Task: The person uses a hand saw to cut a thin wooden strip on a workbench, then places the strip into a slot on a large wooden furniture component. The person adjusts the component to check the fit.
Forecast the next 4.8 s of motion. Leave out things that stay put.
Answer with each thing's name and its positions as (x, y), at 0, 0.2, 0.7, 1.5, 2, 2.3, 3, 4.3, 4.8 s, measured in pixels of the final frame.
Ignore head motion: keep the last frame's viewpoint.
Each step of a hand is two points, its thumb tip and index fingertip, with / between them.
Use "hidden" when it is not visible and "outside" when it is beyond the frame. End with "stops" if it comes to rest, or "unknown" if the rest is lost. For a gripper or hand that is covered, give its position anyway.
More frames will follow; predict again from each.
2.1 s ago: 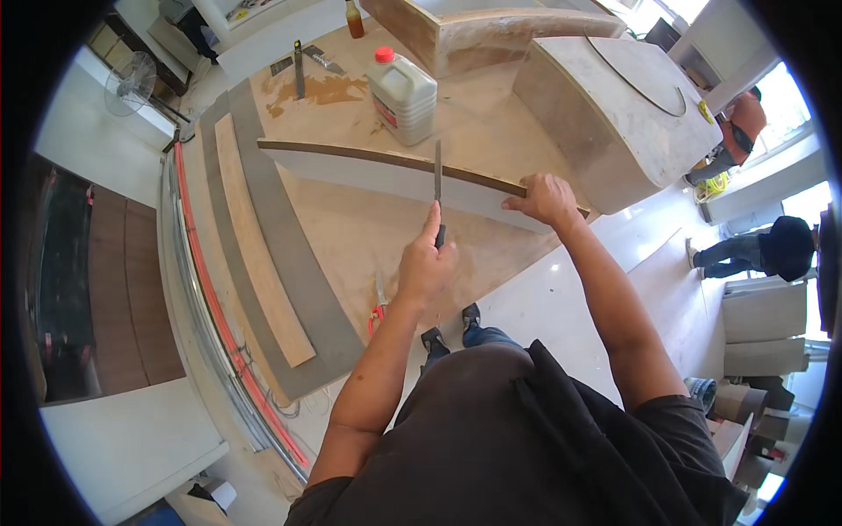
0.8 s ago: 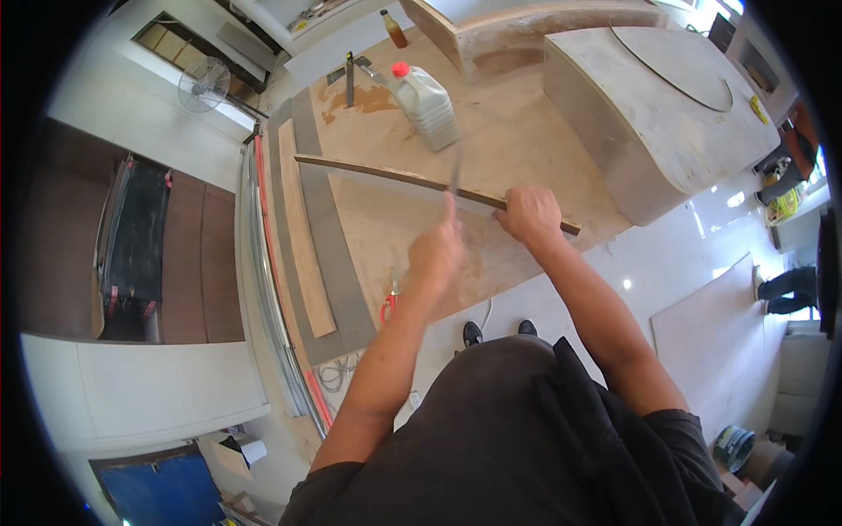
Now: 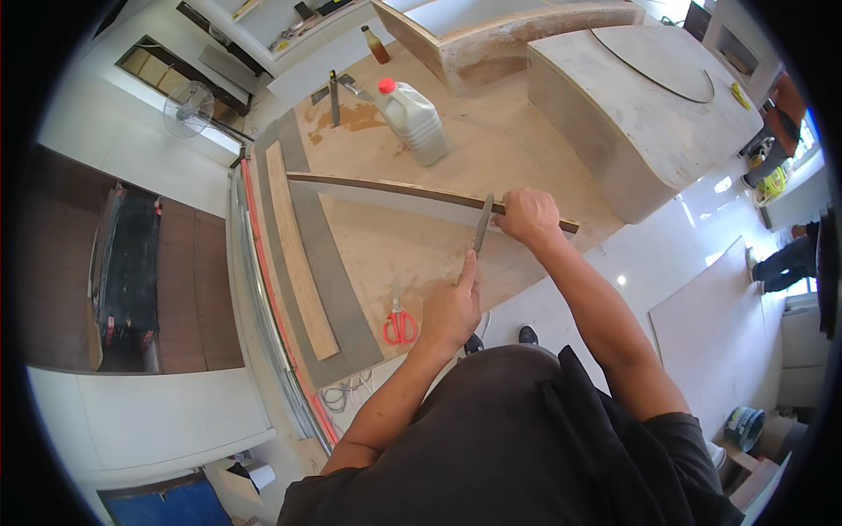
metal hand file: (480, 234) (445, 176) (425, 171) (467, 209) (452, 194) (479, 226) (428, 170) (462, 182) (487, 185)
white panel with wooden edge strip: (424, 201) (416, 202) (406, 200) (422, 203) (419, 201) (422, 196) (407, 199) (433, 206) (429, 203)
left hand: (476, 280)/(468, 246) (449, 215)/(439, 190) (436, 211)/(423, 186) (471, 259)/(461, 229) (460, 246)/(446, 216) (474, 271)/(466, 240) (440, 212)/(426, 184) (472, 223)/(456, 195) (493, 228)/(481, 201)
right hand: (500, 223)/(515, 215) (498, 226)/(513, 218) (500, 226)/(515, 217) (503, 227)/(520, 218) (500, 224)/(518, 215) (503, 220)/(521, 210) (498, 225)/(517, 216) (527, 231)/(543, 224) (523, 234)/(540, 226)

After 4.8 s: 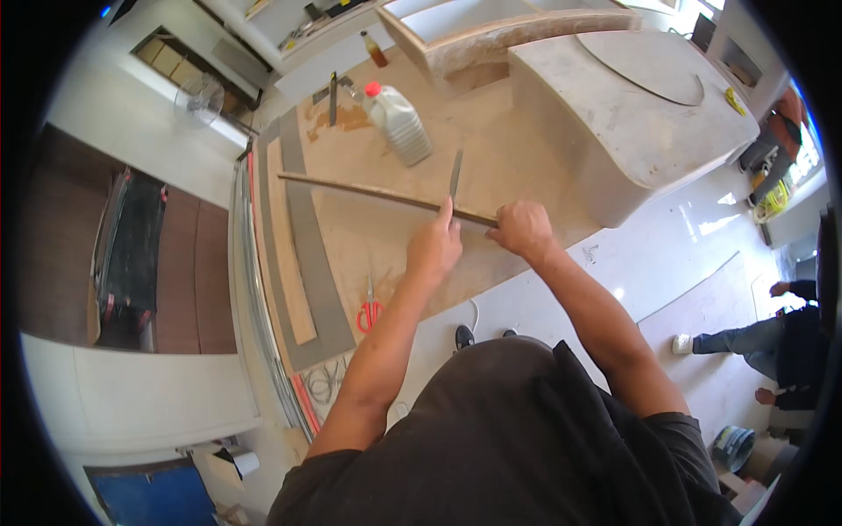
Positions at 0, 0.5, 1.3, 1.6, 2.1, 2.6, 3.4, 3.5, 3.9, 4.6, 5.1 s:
metal hand file: (454, 184) (453, 196) (468, 183) (473, 216) (470, 195) (437, 184) (464, 228) (442, 197) (462, 224) (406, 185) (442, 199)
left hand: (457, 224)/(448, 199) (452, 240)/(445, 214) (466, 223)/(460, 197) (469, 261)/(463, 235) (471, 240)/(463, 214) (444, 222)/(432, 199) (459, 269)/(452, 242) (446, 243)/(437, 219) (458, 268)/(452, 239) (415, 222)/(405, 199) (448, 240)/(437, 213)

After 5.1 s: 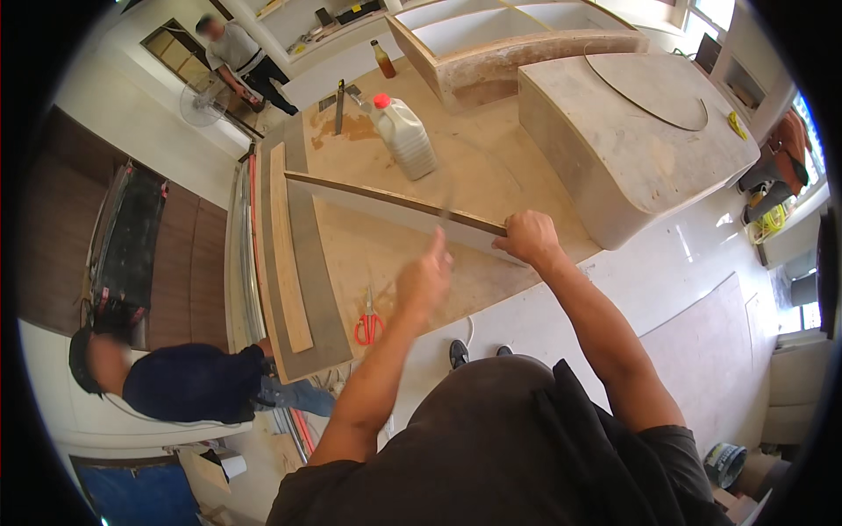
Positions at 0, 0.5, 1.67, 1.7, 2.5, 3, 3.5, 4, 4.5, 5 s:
metal hand file: (443, 217) (445, 209) (496, 218) (496, 216) (503, 212) (498, 204) (511, 230) (517, 225) (520, 226) (528, 248)
left hand: (448, 258)/(438, 231) (451, 251)/(440, 224) (494, 268)/(489, 240) (491, 259)/(486, 232) (496, 255)/(491, 224) (494, 255)/(489, 218) (505, 276)/(500, 245) (511, 271)/(505, 240) (516, 270)/(509, 240) (520, 287)/(516, 258)

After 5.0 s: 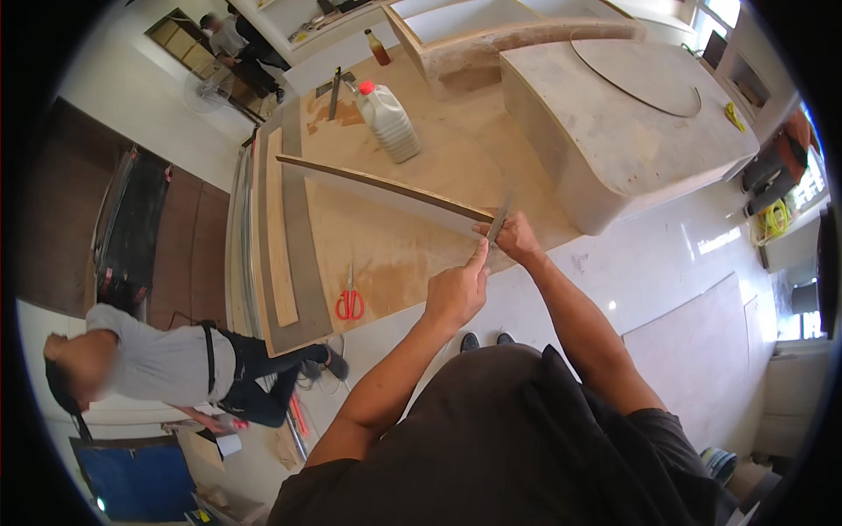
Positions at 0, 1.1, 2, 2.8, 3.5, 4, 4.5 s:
metal hand file: (496, 226) (490, 211) (471, 186) (453, 185) (458, 232) (453, 213) (417, 184)
left hand: (486, 264)/(485, 236) (483, 253)/(480, 226) (469, 224)/(462, 198) (453, 221)/(446, 198) (456, 276)/(449, 248) (455, 257)/(446, 231) (423, 223)/(415, 205)

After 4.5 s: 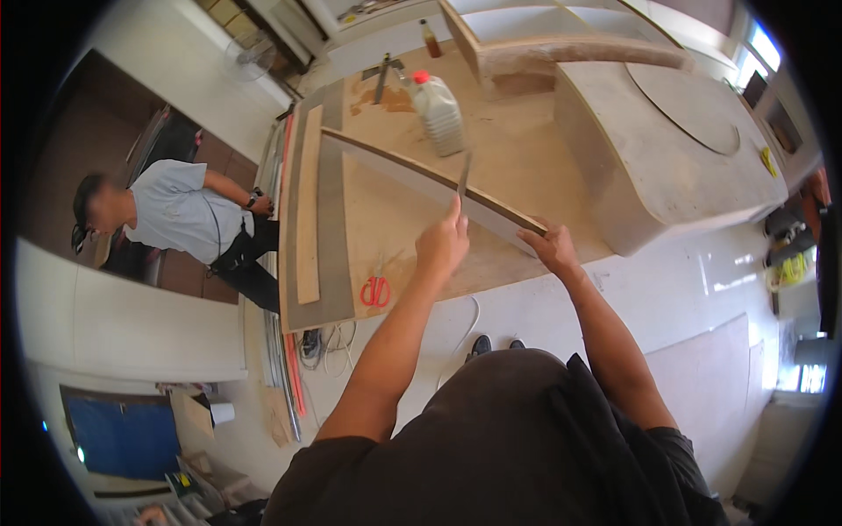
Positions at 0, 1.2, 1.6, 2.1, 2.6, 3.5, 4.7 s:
metal hand file: (463, 181) (484, 188) (535, 246) (529, 238) (517, 217) (512, 229) (546, 237)
white panel with wooden edge strip: (432, 187) (428, 180) (438, 187) (436, 189) (437, 189) (437, 187) (456, 194)
left hand: (465, 222)/(458, 203) (490, 232)/(481, 204) (519, 295)/(519, 263) (516, 284)/(515, 253) (509, 263)/(506, 235) (499, 277)/(497, 244) (528, 288)/(529, 254)
right hand: (521, 235)/(525, 225) (522, 222)/(525, 214) (520, 229)/(522, 220) (517, 232)/(518, 221) (518, 236)/(521, 223) (518, 232)/(521, 222) (545, 236)/(546, 227)

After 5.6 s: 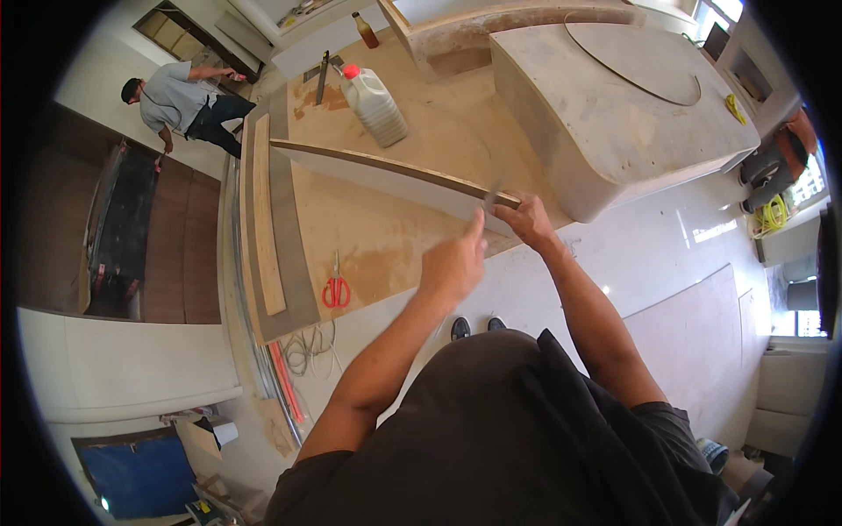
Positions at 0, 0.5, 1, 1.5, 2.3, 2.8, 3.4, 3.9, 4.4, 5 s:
metal hand file: (488, 201) (505, 217) (499, 196) (511, 212) (518, 235) (489, 224) (514, 201) (513, 196) (505, 220) (475, 193)
left hand: (483, 247)/(479, 214) (491, 268)/(490, 236) (489, 242)/(488, 210) (499, 260)/(498, 228) (510, 271)/(510, 243) (484, 263)/(479, 234) (501, 242)/(502, 212) (497, 240)/(500, 212) (491, 259)/(493, 229) (467, 232)/(466, 210)

